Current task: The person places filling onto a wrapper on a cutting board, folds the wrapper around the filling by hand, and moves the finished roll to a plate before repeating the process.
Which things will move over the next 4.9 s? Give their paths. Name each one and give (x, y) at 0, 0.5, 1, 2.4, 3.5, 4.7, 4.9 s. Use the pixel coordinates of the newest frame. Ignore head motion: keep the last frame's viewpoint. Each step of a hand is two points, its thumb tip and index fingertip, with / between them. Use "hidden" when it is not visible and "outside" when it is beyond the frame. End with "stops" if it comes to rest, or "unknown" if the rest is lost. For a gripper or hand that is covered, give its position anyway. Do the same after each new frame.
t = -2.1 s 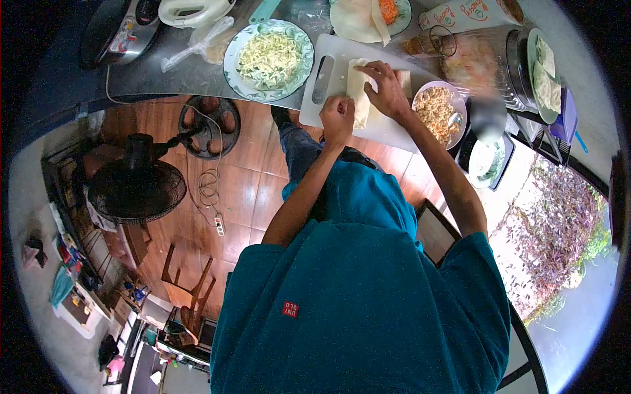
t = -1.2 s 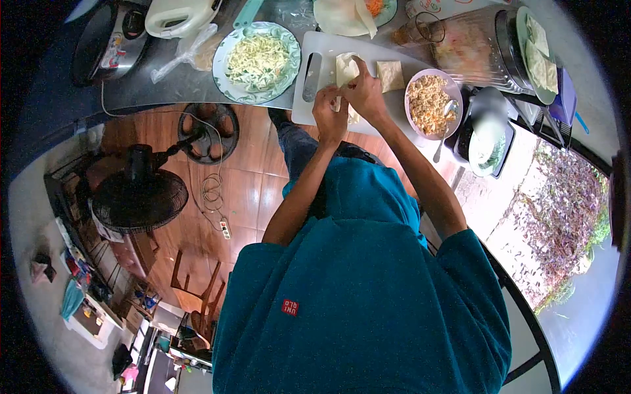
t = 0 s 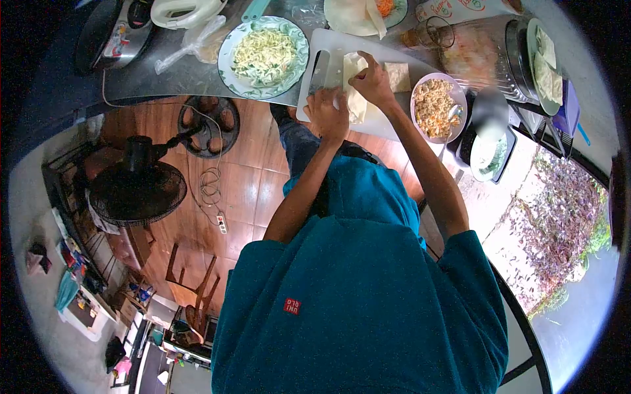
left hand: (345, 95)/(338, 89) (345, 95)/(343, 90) (346, 93)/(341, 91) (340, 104)/(352, 90) (338, 111)/(340, 96) (337, 113)/(344, 92) (337, 114)/(347, 94)
right hand: (350, 81)/(359, 53) (348, 81)/(357, 54) (347, 82)/(356, 55) (361, 106)/(382, 88) (344, 86)/(344, 69) (351, 93)/(352, 74) (350, 99)/(352, 80)

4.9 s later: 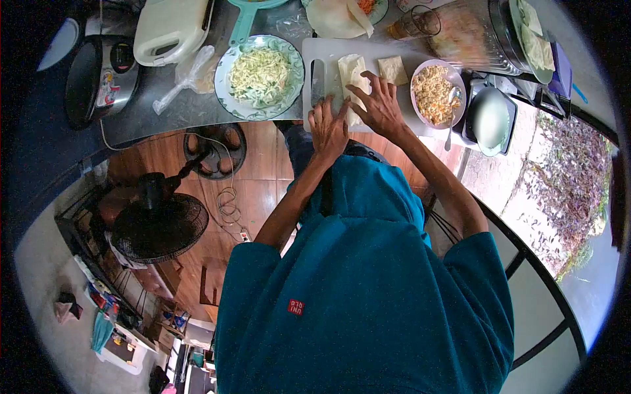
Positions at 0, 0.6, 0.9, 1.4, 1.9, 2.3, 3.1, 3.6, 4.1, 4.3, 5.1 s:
left hand: (343, 120)/(348, 99) (343, 120)/(348, 102) (342, 119)/(347, 98) (343, 110)/(345, 92) (340, 110)/(343, 92) (341, 113)/(343, 96) (340, 119)/(358, 110) (347, 113)/(353, 108) (352, 111)/(355, 105) stops
right hand: (353, 103)/(350, 85) (350, 104)/(349, 91) (352, 101)/(356, 83) (355, 98)/(354, 77) (349, 99)/(347, 80) (352, 102)/(348, 83) (347, 100)/(342, 70) (385, 109)/(375, 74) (366, 120)/(368, 86) (364, 115)/(367, 89) (363, 107)/(361, 83)

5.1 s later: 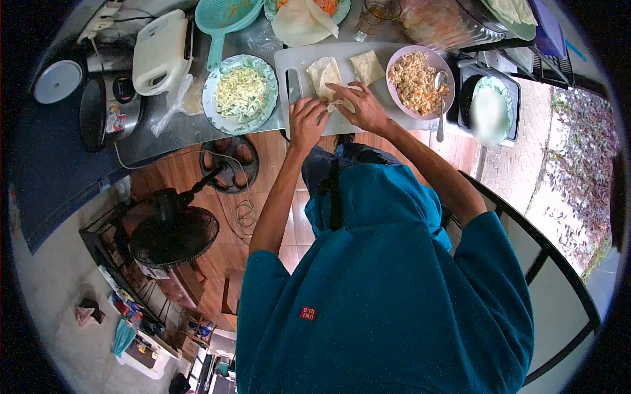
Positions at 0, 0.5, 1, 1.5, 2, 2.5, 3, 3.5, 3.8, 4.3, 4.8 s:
left hand: (327, 113)/(326, 105) (326, 107)/(322, 103) (325, 112)/(324, 106) (324, 120)/(326, 103) (326, 116)/(331, 106) (327, 104)/(323, 101) (325, 102)/(318, 102) (323, 85)/(315, 86) (318, 89)/(313, 93) (323, 89)/(318, 90) (322, 89)/(314, 87)

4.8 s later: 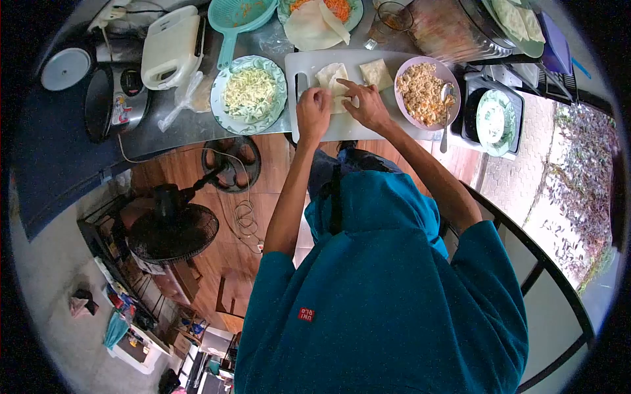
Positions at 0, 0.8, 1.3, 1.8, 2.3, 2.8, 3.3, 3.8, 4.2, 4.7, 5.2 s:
left hand: (331, 95)/(323, 93) (351, 139)/(350, 118) (354, 141)/(351, 118) (361, 142)/(354, 117) (360, 143)/(353, 117) unknown
right hand: (345, 104)/(338, 79) (346, 105)/(338, 80) (350, 108)/(338, 89) (344, 104)/(333, 85) (479, 121)/(486, 109) (483, 121)/(488, 107) (469, 114)/(482, 107) (469, 112)/(478, 113) (470, 111)/(480, 113) (405, 111)/(391, 93) (357, 101)/(335, 99)

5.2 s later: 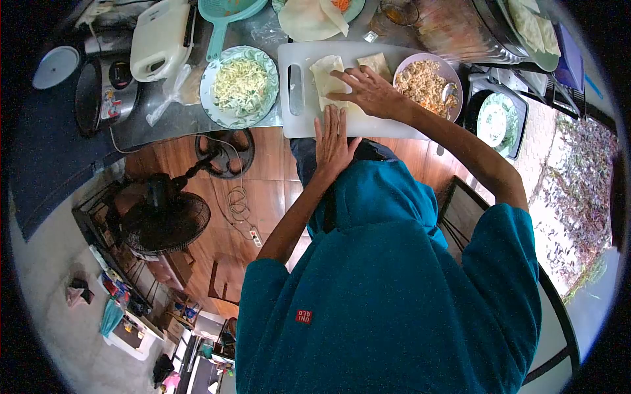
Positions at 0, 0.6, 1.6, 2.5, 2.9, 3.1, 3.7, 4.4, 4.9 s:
left hand: (360, 137)/(340, 110) (364, 137)/(342, 108) (354, 129)/(338, 102) (353, 127)/(338, 98) (339, 121)/(332, 97) (332, 115)/(326, 92) (336, 82)/(317, 73) (337, 83)/(323, 68) (344, 82)/(337, 63)
right hand: (353, 97)/(330, 94) (349, 100)/(337, 92) (336, 94)/(333, 70) (340, 79)/(345, 44) (342, 104)/(343, 78) (340, 103)/(339, 80) (342, 106)/(339, 83) (345, 116)/(347, 87) (344, 118)/(346, 89)

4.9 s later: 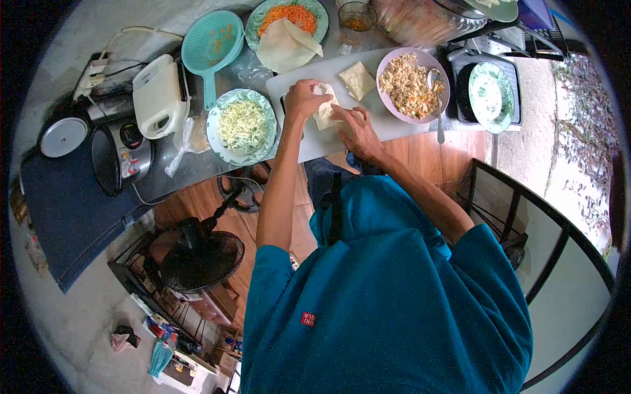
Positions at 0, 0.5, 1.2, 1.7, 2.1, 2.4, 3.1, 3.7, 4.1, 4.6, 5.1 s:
left hand: (332, 99)/(321, 83) (322, 110)/(310, 98) (326, 116)/(313, 103) (326, 115)/(312, 108) (327, 116)/(314, 113) (327, 116)/(314, 116) (324, 120)/(315, 113) (321, 118)/(312, 111) (350, 142)/(334, 121) (353, 138)/(333, 116) (354, 138)/(333, 116)
right hand: (341, 132)/(333, 106) (341, 130)/(333, 104) (330, 104)/(334, 76) (324, 104)/(319, 81) (326, 106)/(317, 86) (325, 108)/(314, 87) (321, 112)/(306, 87) (326, 111)/(308, 93) (326, 109)/(307, 92) (322, 91)/(306, 70) (324, 104)/(307, 70)

